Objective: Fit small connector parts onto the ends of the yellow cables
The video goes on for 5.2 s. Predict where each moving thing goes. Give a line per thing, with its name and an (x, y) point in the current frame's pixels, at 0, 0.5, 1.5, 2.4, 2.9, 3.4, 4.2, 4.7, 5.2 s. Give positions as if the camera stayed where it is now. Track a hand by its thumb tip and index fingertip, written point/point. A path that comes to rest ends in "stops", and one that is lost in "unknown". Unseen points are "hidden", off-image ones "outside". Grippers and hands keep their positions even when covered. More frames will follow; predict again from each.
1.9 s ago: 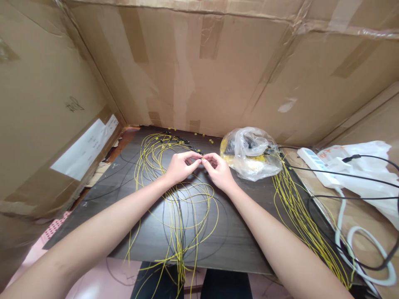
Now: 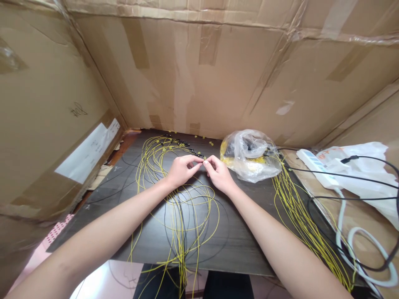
yellow cable with black connector: (204, 161) (204, 161) (203, 160) (216, 102) (279, 111) (327, 87) (213, 177) (204, 164) (208, 164)
left hand: (201, 164)/(204, 163) (202, 165)/(204, 158) (200, 166)/(205, 155) (186, 154)/(192, 151) (182, 152)/(183, 152) (186, 136)/(187, 145) (191, 135)/(194, 145) (198, 171)/(202, 177) (186, 167)/(194, 165)
right hand: (202, 161)/(206, 168) (203, 160)/(205, 169) (203, 160)/(205, 171) (301, 10)/(273, 40) unknown

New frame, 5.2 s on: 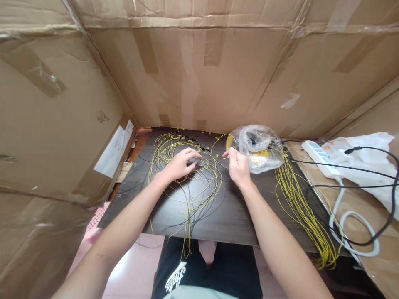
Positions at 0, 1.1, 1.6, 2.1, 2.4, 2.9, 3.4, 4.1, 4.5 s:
yellow cable with black connector: (214, 159) (196, 159) (192, 158) (194, 151) (200, 146) (205, 161) (204, 166) (205, 169) (204, 166)
left hand: (195, 162)/(202, 159) (176, 142)/(188, 135) (161, 134)/(172, 127) (156, 131)/(154, 119) (163, 135)/(155, 122) (179, 146)/(178, 134) (192, 156)/(194, 151) (202, 174)/(202, 172) (201, 166)/(202, 166)
right hand: (230, 147)/(222, 159) (207, 165)/(200, 166) (204, 168)/(200, 176) (222, 157)/(218, 177) (242, 147)/(231, 164) (233, 151)/(253, 136) (209, 168)/(203, 164) (207, 169)/(203, 168) (207, 166)/(204, 167)

